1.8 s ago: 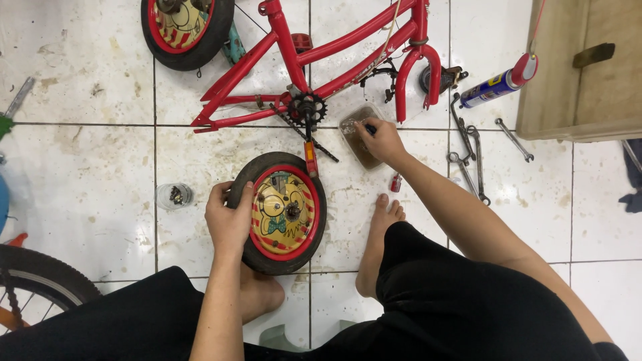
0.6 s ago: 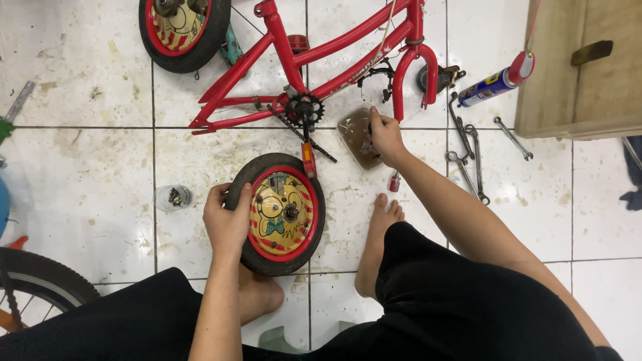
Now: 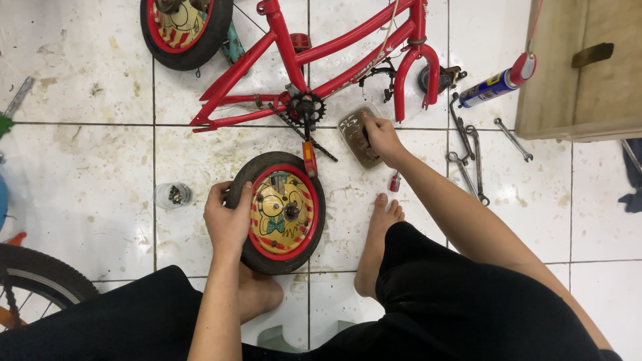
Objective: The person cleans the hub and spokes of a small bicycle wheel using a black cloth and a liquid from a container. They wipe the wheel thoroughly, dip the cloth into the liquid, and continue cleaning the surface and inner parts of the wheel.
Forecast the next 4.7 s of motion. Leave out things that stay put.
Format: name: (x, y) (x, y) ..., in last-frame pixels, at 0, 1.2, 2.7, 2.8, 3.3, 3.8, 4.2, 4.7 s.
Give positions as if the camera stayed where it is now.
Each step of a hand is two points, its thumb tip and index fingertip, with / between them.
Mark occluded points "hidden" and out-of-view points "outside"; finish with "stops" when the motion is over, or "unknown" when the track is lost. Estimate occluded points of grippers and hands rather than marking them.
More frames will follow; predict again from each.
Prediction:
small bicycle wheel with red rim and yellow cartoon cover: (278, 213) (277, 213) (289, 210) (292, 210) (301, 205) (302, 208) stops
black cloth: hidden hidden (408, 125) (397, 141) (337, 198) (320, 194) (317, 193) (322, 185)
clear rectangular container of brown liquid: (361, 138) (365, 136) (373, 123) stops
left hand: (249, 185)/(234, 184) (249, 184)/(235, 183) (257, 206)/(236, 203) (260, 204)/(239, 201) (291, 184)/(252, 173) (301, 187)/(263, 167) (303, 191)/(271, 164) (304, 189)/(272, 164)
right hand: (365, 115)/(361, 133) (370, 116)/(369, 139) (414, 142)/(396, 98) (404, 154)/(384, 115) (345, 203)/(334, 190) (320, 205)/(313, 193) (322, 205)/(311, 195) (328, 194)/(320, 183)

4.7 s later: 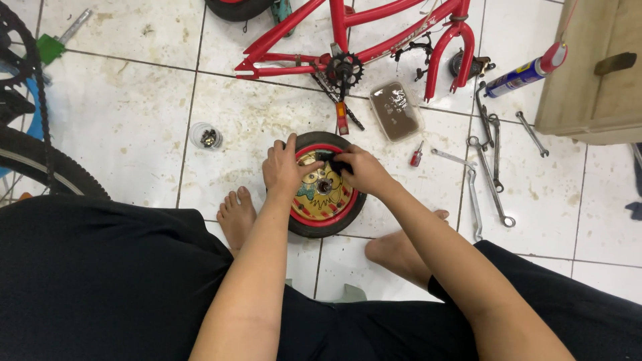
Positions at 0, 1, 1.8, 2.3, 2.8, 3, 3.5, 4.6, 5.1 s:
black cloth: (339, 163) (335, 175) (339, 157) (341, 161) (347, 165) (337, 161) (338, 164) (339, 170) (330, 194)
left hand: (322, 164)/(293, 137) (320, 161)/(290, 139) (313, 154)/(280, 146) (308, 151)/(281, 148) (300, 151)/(274, 153) (298, 151)/(272, 154) (300, 153)/(274, 156) (303, 153)/(272, 152) (297, 151)/(269, 155)
right hand: (344, 172)/(337, 161) (343, 190)/(329, 178) (352, 181)/(337, 160) (344, 166)/(330, 148) (362, 182)/(347, 169) (346, 185)/(332, 166) (354, 184)/(337, 164) (346, 195)/(338, 172) (342, 216)/(328, 193)

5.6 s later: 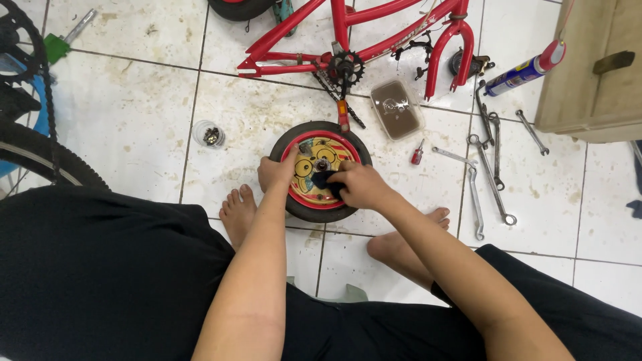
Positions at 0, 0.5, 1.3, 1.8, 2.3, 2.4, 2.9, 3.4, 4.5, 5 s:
small bicycle wheel with red rim and yellow cartoon cover: (320, 171) (323, 171) (326, 171) (327, 170) (326, 172) (326, 172) (326, 173) (325, 175) (334, 198) (321, 172)
black cloth: (327, 182) (344, 176) (327, 191) (312, 167) (319, 141) (314, 140) (295, 155) (318, 131) (368, 148) (370, 135)
left hand: (298, 147)/(276, 161) (283, 144)/(280, 160) (287, 145)/(285, 161) (287, 146)/(287, 163) (288, 145)/(287, 162) (288, 145)/(288, 161) (286, 146)/(287, 161) (290, 138)/(279, 144) (370, 173)/(326, 145) (311, 196)/(295, 202)
right hand: (346, 191)/(333, 183) (345, 188)/(347, 171) (328, 204)/(332, 185) (321, 185)/(316, 166) (321, 155)/(325, 138) (319, 160)/(317, 140) (303, 172)/(295, 154) (299, 122)/(304, 120) (378, 165)/(356, 143) (384, 147)/(358, 130)

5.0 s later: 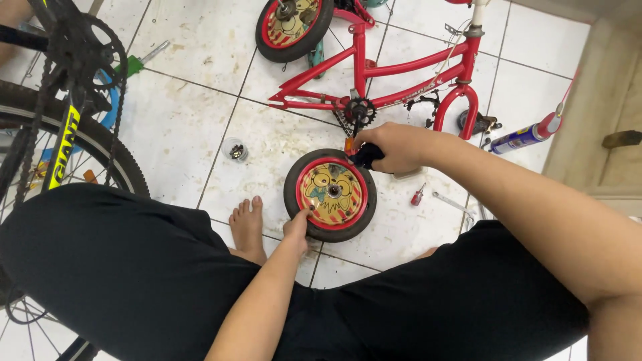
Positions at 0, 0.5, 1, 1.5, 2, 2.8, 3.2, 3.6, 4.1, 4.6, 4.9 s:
small bicycle wheel with red rim and yellow cartoon cover: (330, 195) (310, 181) (321, 148) (377, 120) (376, 127) (347, 108) (358, 113) (343, 108) (339, 106) (344, 110) (346, 115)
black cloth: (367, 154) (376, 151) (388, 117) (401, 87) (350, 141) (342, 149) (398, 80) (346, 152) (346, 136) (395, 110) (401, 123)
left hand: (317, 212)/(303, 219) (297, 182)/(285, 185) (286, 148)/(280, 149) (353, 124)/(346, 121) (332, 125)/(339, 127) (297, 119)/(309, 124) (312, 123)/(320, 126) (290, 118)/(300, 120) (284, 119)/(295, 121) (289, 125)/(299, 127) (291, 125)/(303, 128)
right hand: (376, 165)/(359, 150) (381, 162)/(370, 147) (389, 134)/(381, 106) (393, 97)/(393, 65) (348, 152)/(343, 137) (358, 173)/(346, 157) (417, 78)/(437, 48) (347, 177)/(332, 156) (356, 162)/(338, 143) (400, 137)/(390, 108) (402, 130)/(400, 102)

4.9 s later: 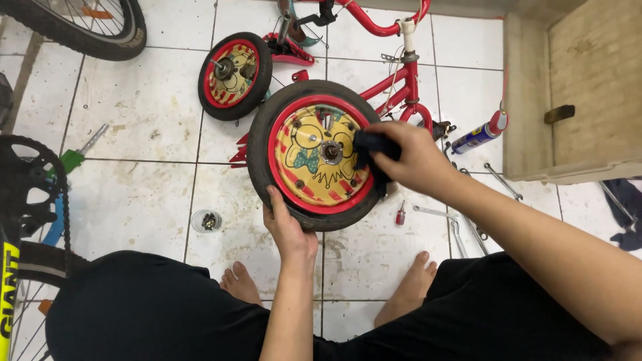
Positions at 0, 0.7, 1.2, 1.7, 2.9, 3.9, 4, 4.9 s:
small bicycle wheel with red rim and yellow cartoon cover: (318, 155) (352, 165) (354, 171) (351, 169) (333, 155) (324, 153) (327, 154) (318, 155)
black cloth: (374, 150) (379, 110) (348, 132) (352, 139) (370, 130) (329, 157) (320, 154) (355, 190)
left hand: (266, 182)/(278, 179) (304, 178)/(310, 179) (307, 180)/(314, 183) (301, 178)/(308, 183) (273, 177)/(286, 177) (276, 173)/(286, 176) (286, 172)/(292, 174) (279, 173)/(285, 174)
right hand: (377, 157)/(367, 132) (375, 126)/(373, 103) (354, 143)/(349, 127) (358, 148)/(355, 127) (378, 153)/(372, 131) (341, 166)/(332, 143) (335, 169)/(324, 152) (364, 194)/(351, 183)

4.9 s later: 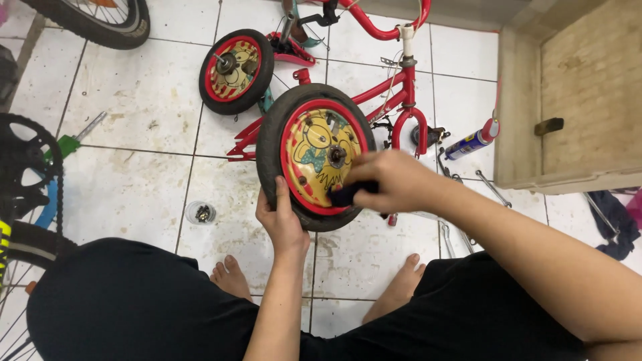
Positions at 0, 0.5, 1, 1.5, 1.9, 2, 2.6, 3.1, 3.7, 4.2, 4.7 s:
small bicycle wheel with red rim and yellow cartoon cover: (317, 157) (341, 168) (332, 162) (322, 153) (314, 152) (315, 152) (322, 157) (323, 157) (318, 153) (320, 153) (323, 155)
black cloth: (351, 193) (330, 180) (339, 189) (370, 131) (368, 170) (376, 160) (342, 155) (340, 148) (363, 154) (345, 158) (353, 163)
left hand: (279, 173)/(284, 174) (307, 178)/(311, 184) (291, 173)/(297, 179) (268, 175)/(278, 175) (262, 177)/(273, 176) (265, 174)/(275, 173) (284, 174)/(289, 175) (285, 175)/(291, 177) (277, 175)/(284, 175) (277, 175)/(285, 175) (282, 175)/(288, 174)
right hand: (360, 196)/(348, 186) (350, 197)/(338, 191) (342, 225)/(337, 224) (377, 135)/(370, 121) (375, 181)/(362, 163) (375, 153)/(367, 130) (352, 170)/(345, 152) (356, 167)/(347, 154) (362, 169)/(354, 149) (352, 170)/(343, 144) (346, 170)/(346, 155)

